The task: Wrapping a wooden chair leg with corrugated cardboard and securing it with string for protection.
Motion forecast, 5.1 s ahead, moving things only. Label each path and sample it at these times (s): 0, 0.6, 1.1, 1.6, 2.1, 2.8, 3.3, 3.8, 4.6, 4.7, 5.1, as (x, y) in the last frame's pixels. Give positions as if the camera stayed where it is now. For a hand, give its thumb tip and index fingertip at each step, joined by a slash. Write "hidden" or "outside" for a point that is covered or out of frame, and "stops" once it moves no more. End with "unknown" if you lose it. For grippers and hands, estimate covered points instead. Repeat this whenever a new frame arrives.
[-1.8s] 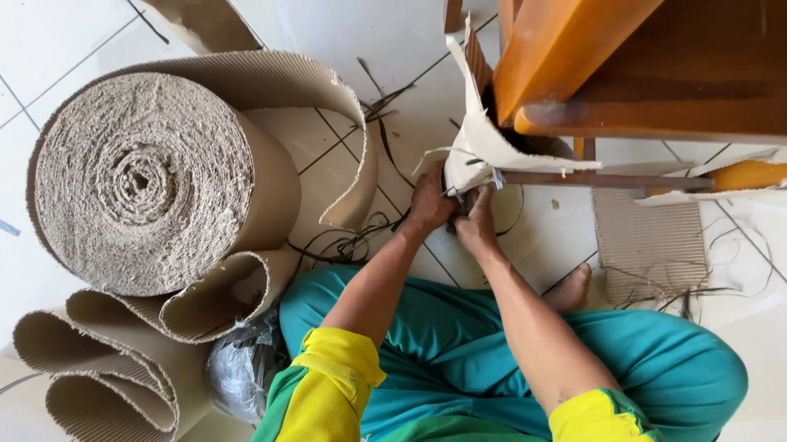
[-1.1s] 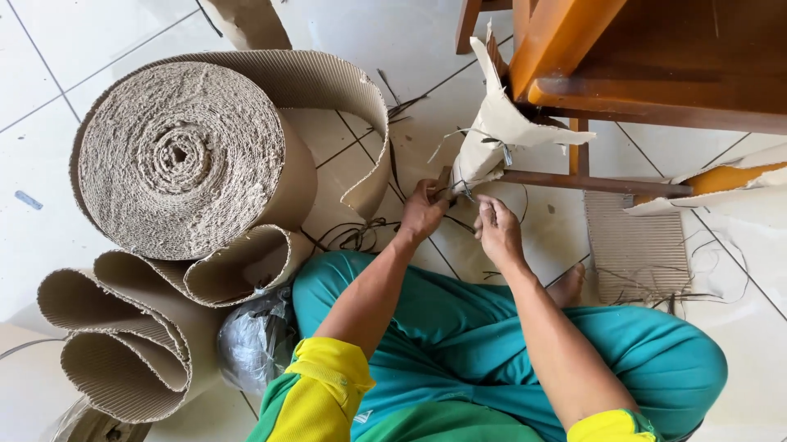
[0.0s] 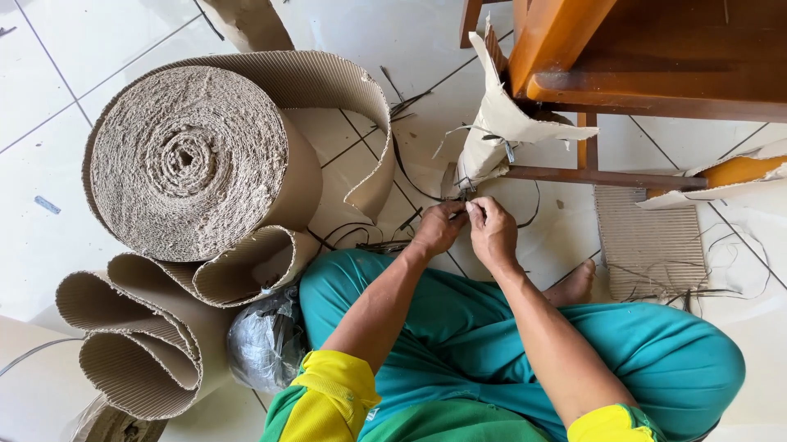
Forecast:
red-handled scissors: hidden hidden hidden hidden hidden hidden hidden (685, 339) outside (763, 367) (483, 245)
black plastic string: (461, 204) (461, 200) (459, 199) (459, 199) (456, 192) (451, 205) (451, 192) (471, 193) (442, 197) (439, 201) (434, 196)
left hand: (466, 214)/(474, 209) (461, 200)/(466, 212) (450, 200)/(463, 211) (456, 204)/(461, 209) (422, 166)/(423, 179) (404, 171)/(412, 184) (450, 174)/(429, 164) (482, 182)/(461, 195) (435, 199)/(441, 203) stops
right hand: (469, 208)/(471, 208) (468, 198)/(464, 195) (466, 195)/(462, 193) (468, 201)/(463, 200) (497, 192)/(493, 194) (490, 216)/(489, 218) (765, 336)/(754, 322) (661, 351)/(681, 346) (765, 395)/outside (718, 374)/(730, 351) (466, 249)/(475, 234)

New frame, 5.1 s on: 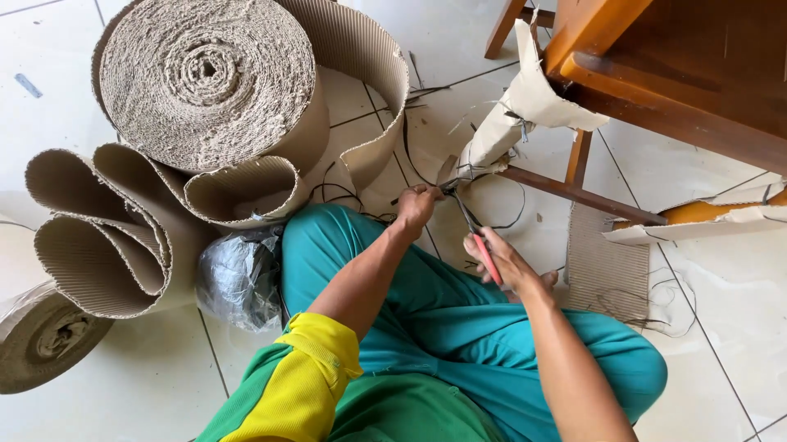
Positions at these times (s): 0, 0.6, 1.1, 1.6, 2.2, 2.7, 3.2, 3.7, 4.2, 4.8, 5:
red-handled scissors: (480, 243) (475, 224) (547, 262) (576, 264) stops
black plastic string: (443, 189) (439, 194) (471, 201) (548, 230) (521, 238) (531, 195) (503, 184) (487, 184) (488, 173) (489, 175) (487, 182)
left hand: (440, 193)/(441, 199) (435, 202)/(435, 207) (469, 205)/(466, 227) (563, 223)/(573, 232) (482, 231)/(475, 235) (576, 168)/(564, 147) (531, 167)/(539, 137) (516, 120)/(528, 106) (499, 94)/(512, 105) (488, 124)/(491, 147) (499, 136)/(498, 156)
right hand: (465, 241)/(473, 234) (466, 234)/(474, 227) (552, 269)/(546, 269) (548, 248)/(533, 240) (610, 233)/(608, 237) (577, 170)/(562, 168) (548, 150)/(539, 143) (559, 126)/(555, 122) (549, 136)/(539, 141) (478, 181)/(464, 187) (471, 193)/(459, 193)

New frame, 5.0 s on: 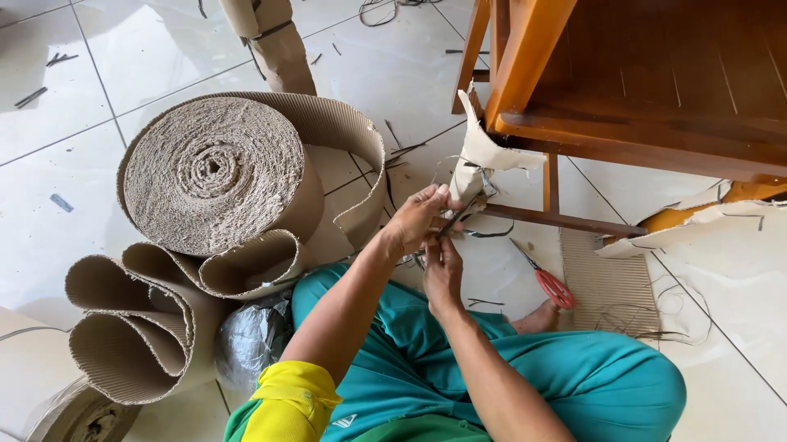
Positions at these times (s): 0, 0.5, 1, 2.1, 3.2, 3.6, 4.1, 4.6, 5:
black plastic string: (445, 225) (452, 206) (442, 219) (471, 202) (467, 204) (458, 200) (470, 192) (464, 208) (469, 203)
left hand: (447, 184)/(450, 201) (465, 209)/(456, 223) (427, 225)/(435, 217) (462, 198)/(466, 208) (461, 193)/(452, 202) (458, 190)/(445, 202) (450, 194)/(445, 207) (470, 212)/(477, 210) (468, 212)/(472, 220)
right hand: (433, 237)/(423, 239) (461, 197)/(457, 206) (463, 196)/(453, 208) (481, 201)/(481, 196) (485, 211)/(481, 215) (489, 195)/(481, 209) (503, 198)/(498, 212) (464, 201)/(468, 215) (472, 203)/(473, 203)

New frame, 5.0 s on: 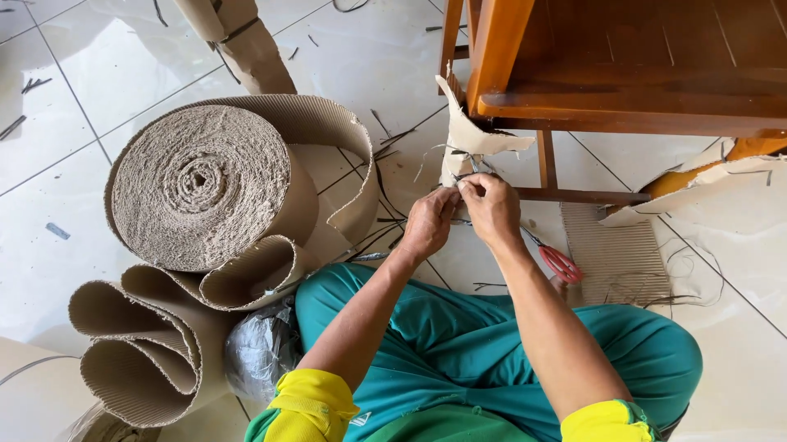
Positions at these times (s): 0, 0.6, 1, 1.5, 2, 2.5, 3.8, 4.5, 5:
black plastic string: (457, 187) (459, 185) (460, 187) (458, 191) (456, 199) (453, 183) (440, 188) (450, 194) (453, 183)
left hand: (456, 196)/(462, 204) (456, 190)/(454, 205) (454, 188)/(458, 209) (455, 196)/(455, 212) (460, 203)/(461, 216) (437, 183)/(436, 196) (437, 191)/(439, 186) (434, 188)/(433, 183) (446, 171)/(426, 184)
right hand: (461, 187)/(462, 186) (467, 187)/(459, 180) (465, 183)/(459, 183) (459, 185)/(456, 187) (467, 191)/(465, 193) (474, 192)/(467, 189) (453, 208)/(443, 176) (484, 182)/(479, 183) (488, 174)/(485, 180)

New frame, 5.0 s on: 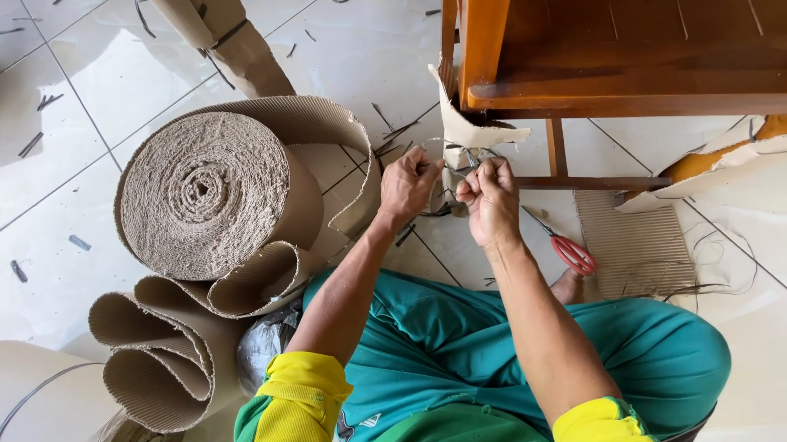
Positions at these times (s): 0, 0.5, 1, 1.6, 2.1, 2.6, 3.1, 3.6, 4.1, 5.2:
red-handled scissors: (564, 247) (564, 247) (548, 251) (554, 279) (503, 228) (517, 251) (698, 323) (744, 346) stops
wooden chair: (621, 59) (621, 59) (621, 59) (621, 59) (621, 59) (621, 59) (621, 59) (656, 61) (597, 70) (629, 17)
black plastic string: (453, 176) (456, 209) (473, 222) (456, 220) (458, 226) (443, 250) (502, 235) stops
left hand: (443, 165)/(424, 180) (452, 191)/(452, 200) (458, 178)/(460, 188) (447, 197)/(449, 202) (446, 205)/(450, 210) (430, 240)/(433, 244) (438, 201)/(398, 167) (552, 72)/(456, 35) (513, 45)/(489, 19) (542, 71)/(513, 20)
right hand: (488, 164)/(485, 171) (475, 204)/(474, 214) (566, 266)/(568, 253) (554, 300)/(541, 261) (487, 237)/(475, 216) (496, 262)/(491, 241) (677, 325)/(686, 321) (736, 246)/(748, 234) (749, 161)/(720, 153) (735, 119)/(776, 101)

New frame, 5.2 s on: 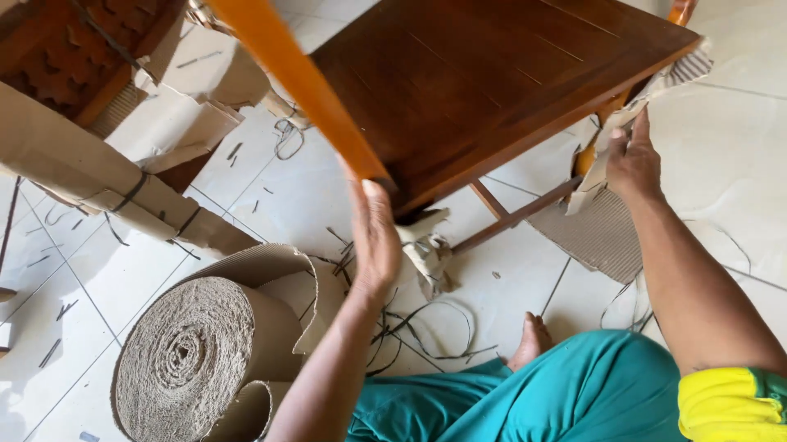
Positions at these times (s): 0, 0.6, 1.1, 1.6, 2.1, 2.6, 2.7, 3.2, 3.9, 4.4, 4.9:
wooden chair: (467, 98) (505, 112) (503, 108) (510, 95) (439, 80) (456, 63) (457, 75) (472, 70) (457, 63) (463, 101) (404, 108)
flat corrugated cardboard piece: (593, 233) (614, 226) (686, 264) (761, 353) (690, 309) stops
black plastic string: (406, 329) (406, 329) (406, 329) (406, 329) (406, 329) (406, 329) (406, 329) (406, 329) (406, 329) (406, 329) (411, 300)
left hand: (373, 184)/(349, 149) (439, 177)/(383, 144) (404, 150)/(393, 137) (430, 155)/(377, 135) (303, 142)/(329, 122) outside outside outside (293, 104)/(303, 103) (401, 185)/(387, 167) (401, 329)/(395, 327)
right hand: (619, 131)/(647, 106) (646, 252)/(678, 258) (685, 330)/(695, 340) outside (405, 198)/(439, 136) (407, 195)/(424, 175) (406, 202)/(423, 180) (483, 182)/(492, 152) (606, 80)/(616, 72) (626, 143)/(660, 96) outside

